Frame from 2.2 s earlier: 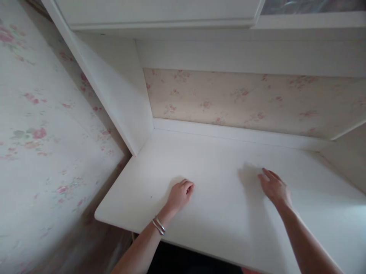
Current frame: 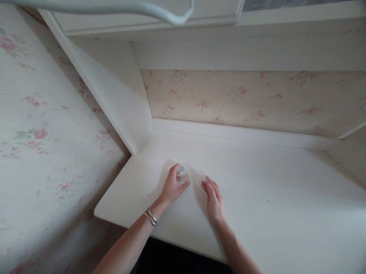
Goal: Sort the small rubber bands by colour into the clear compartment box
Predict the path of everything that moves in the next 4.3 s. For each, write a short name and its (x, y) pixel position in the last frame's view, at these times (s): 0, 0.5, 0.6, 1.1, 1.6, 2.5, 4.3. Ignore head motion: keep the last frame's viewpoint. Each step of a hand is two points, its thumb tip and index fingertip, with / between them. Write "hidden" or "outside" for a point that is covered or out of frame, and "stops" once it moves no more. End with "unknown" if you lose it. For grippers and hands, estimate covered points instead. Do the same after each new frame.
bunch of small coloured rubber bands: (181, 173) (179, 161) (178, 159) (177, 150) stops
left hand: (189, 181)/(180, 164) (172, 154)/(179, 143) (171, 152)/(180, 145) (173, 155)/(174, 141) (193, 190)/(186, 169) (189, 181)/(187, 173) (194, 190)/(195, 185)
right hand: (209, 185)/(206, 178) (208, 185)/(205, 177) (208, 185)/(204, 177) (207, 185)/(204, 177) (197, 191)/(201, 177) (196, 192)/(194, 182) unknown

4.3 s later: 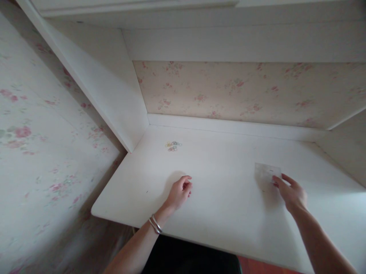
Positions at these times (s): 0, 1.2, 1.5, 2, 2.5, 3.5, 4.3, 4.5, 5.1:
bunch of small coloured rubber bands: (173, 145) (173, 145) (173, 145) (173, 145) (182, 151) (201, 163) (194, 163) (195, 163) (198, 164)
left hand: (192, 184)/(193, 180) (187, 148)/(186, 145) (202, 161)/(205, 158) (185, 162)/(186, 160) (182, 170)/(185, 169) (184, 173)/(187, 172) stops

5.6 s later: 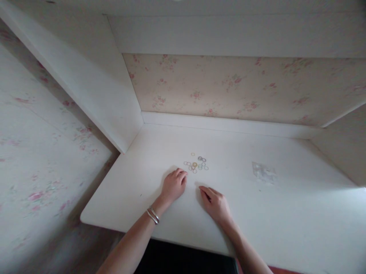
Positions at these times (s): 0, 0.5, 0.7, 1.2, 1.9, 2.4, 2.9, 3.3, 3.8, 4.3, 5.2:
small pink rubber band: (190, 168) (192, 168) (192, 168) (189, 175) (184, 184) (184, 184) (184, 184) (184, 184) (184, 184) (184, 184) hidden
left hand: (186, 178)/(189, 175) (192, 172)/(192, 169) (192, 170)/(193, 171) (186, 179)/(187, 179) (175, 180)/(177, 181) (178, 182)/(179, 184) (177, 181)/(179, 183) (176, 180)/(178, 181) (183, 170)/(184, 169) (184, 168)/(184, 169) (184, 186)/(186, 187)
right hand: (204, 192)/(198, 188) (205, 186)/(199, 184) (205, 186)/(200, 184) (204, 187)/(199, 185) (197, 176)/(195, 174) (194, 180)/(193, 183) (186, 187)/(184, 188) (190, 188)/(187, 189) (196, 191)/(193, 191) stops

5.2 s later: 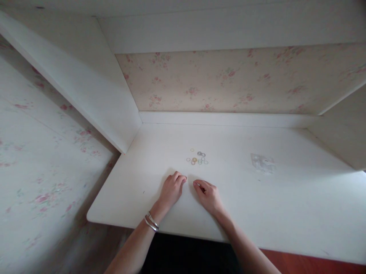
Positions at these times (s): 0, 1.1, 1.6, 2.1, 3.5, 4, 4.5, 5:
left hand: (184, 181)/(186, 181) (173, 171)/(174, 172) (174, 172)/(175, 172) (174, 172)/(176, 173) (187, 182)/(186, 174) (186, 181)/(186, 175) (188, 164)/(190, 162) (187, 162)/(188, 160)
right hand: (196, 184)/(192, 184) (194, 165)/(193, 166) (196, 167)/(195, 167) (188, 178)/(186, 178) (197, 184)/(194, 186) (197, 184)/(194, 186) (198, 182)/(195, 183) (198, 181)/(195, 184)

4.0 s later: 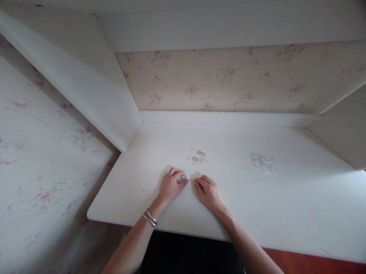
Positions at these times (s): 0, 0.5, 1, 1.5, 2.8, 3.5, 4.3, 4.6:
left hand: (186, 180)/(185, 174) (188, 163)/(189, 161) (186, 161)/(187, 159) (187, 160)/(188, 162) (177, 172)/(179, 172) stops
right hand: (196, 183)/(194, 184) (198, 180)/(194, 182) (198, 180)/(194, 182) (198, 180)/(194, 182) (197, 178)/(193, 179) (195, 170)/(194, 172) (185, 179)/(183, 179) (185, 179)/(183, 179)

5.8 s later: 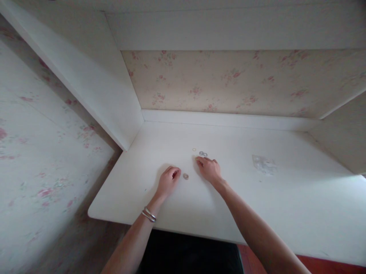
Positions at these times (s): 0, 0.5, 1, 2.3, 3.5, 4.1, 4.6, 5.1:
left hand: (180, 172)/(182, 172) (179, 172)/(182, 173) (180, 172)/(182, 174) (198, 162)/(199, 161) (196, 175)/(194, 178) (184, 166)/(185, 167) (178, 169)/(179, 170) (178, 169)/(180, 170)
right hand: (199, 161)/(196, 160) (201, 162)/(199, 162) (197, 179)/(194, 179) (207, 170)/(203, 170) (206, 171)/(202, 171) (202, 175)/(199, 174) (193, 180)/(193, 176) (193, 178)/(192, 175)

